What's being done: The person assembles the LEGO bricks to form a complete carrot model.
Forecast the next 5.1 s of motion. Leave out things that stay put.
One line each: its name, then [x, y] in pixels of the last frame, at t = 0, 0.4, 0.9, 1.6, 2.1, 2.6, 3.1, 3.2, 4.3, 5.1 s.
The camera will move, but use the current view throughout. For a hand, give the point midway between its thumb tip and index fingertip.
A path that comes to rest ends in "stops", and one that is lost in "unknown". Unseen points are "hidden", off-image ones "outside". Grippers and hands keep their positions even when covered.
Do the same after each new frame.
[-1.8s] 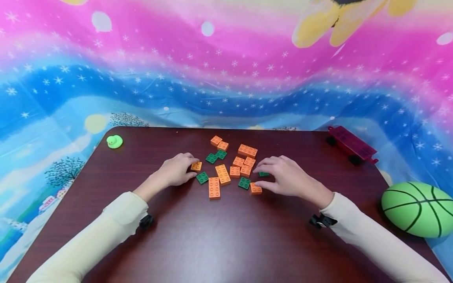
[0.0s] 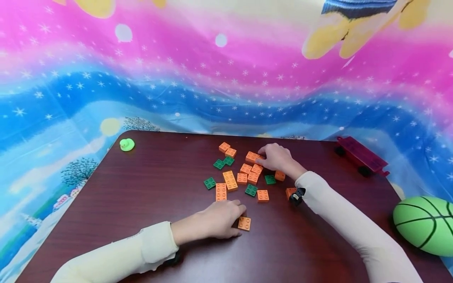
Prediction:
long orange LEGO brick: [253, 158] [254, 158] [260, 155] [263, 181] [254, 206] [249, 215] [249, 216] [249, 216] [247, 208] [245, 203]
left hand: [239, 225] [242, 222] [241, 220] [239, 203] [246, 207] [241, 217] [241, 221] [241, 222] [233, 191] [211, 198]
right hand: [252, 157] [252, 159] [257, 157] [260, 184] [249, 209] [245, 218] [244, 218] [244, 218] [242, 210] [240, 204]

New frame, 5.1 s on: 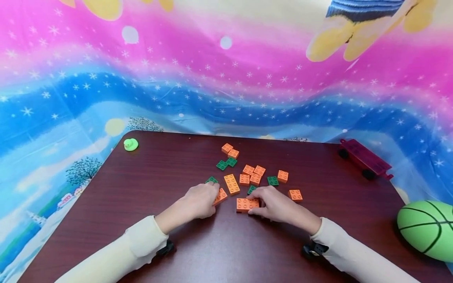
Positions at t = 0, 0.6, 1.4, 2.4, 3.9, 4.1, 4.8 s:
long orange LEGO brick: [220, 197] [228, 198] [235, 202] stops
left hand: [214, 199] [228, 200] [236, 204] [236, 206] [235, 209] [236, 208] [238, 208]
right hand: [243, 206] [243, 207] [240, 209] [240, 210] [240, 209] [240, 209] [244, 189]

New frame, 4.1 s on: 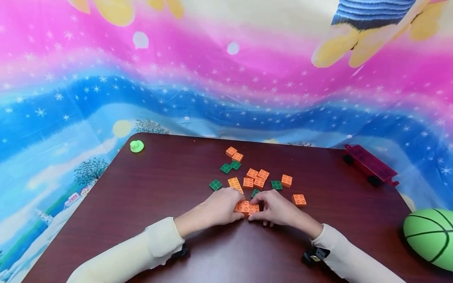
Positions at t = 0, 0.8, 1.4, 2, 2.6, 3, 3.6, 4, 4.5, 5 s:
long light orange LEGO brick: [235, 185] [235, 185] [235, 185] [234, 182] [243, 173] [266, 183] [268, 201] [263, 207] stops
right hand: [244, 212] [247, 192] [232, 187] [230, 185] [236, 175] [255, 183] [256, 201] [252, 207] [250, 208] [249, 210]

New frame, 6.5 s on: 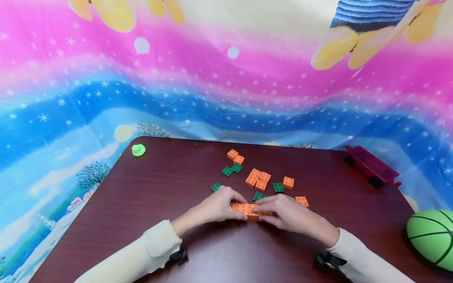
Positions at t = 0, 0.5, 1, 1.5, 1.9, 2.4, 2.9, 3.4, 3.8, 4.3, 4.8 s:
square orange LEGO brick: [251, 181] [251, 181] [249, 183] [238, 190] [236, 189] [235, 193] [236, 202] stops
left hand: [244, 213] [245, 182] [244, 185] [236, 193] [236, 192] [237, 195] [237, 204] [239, 207] [239, 204] stops

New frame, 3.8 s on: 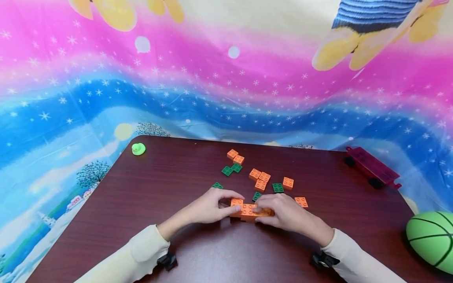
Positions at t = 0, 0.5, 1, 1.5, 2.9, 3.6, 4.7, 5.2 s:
square orange LEGO brick: [301, 202] [301, 202] [301, 202] [301, 202] [301, 203] [291, 201] [273, 210] [273, 209]
left hand: [238, 204] [238, 203] [237, 203] [237, 203] [251, 211] [254, 211] stops
right hand: [251, 218] [251, 218] [250, 218] [252, 219] [297, 207] [286, 203] [269, 214] [268, 214]

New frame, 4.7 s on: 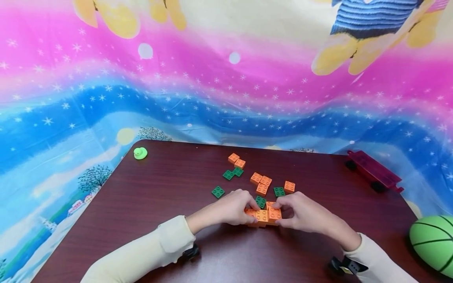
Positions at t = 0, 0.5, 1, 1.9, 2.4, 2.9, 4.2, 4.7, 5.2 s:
square orange LEGO brick: [262, 189] [262, 189] [262, 189] [262, 189] [262, 189] [262, 189] [258, 189] [246, 190] [240, 194]
left hand: [255, 216] [256, 216] [255, 216] [256, 217] [256, 216] [256, 216] [244, 196] [240, 196] [238, 201]
right hand: [270, 218] [269, 218] [270, 214] [269, 211] [269, 212] [269, 214] [258, 220] stops

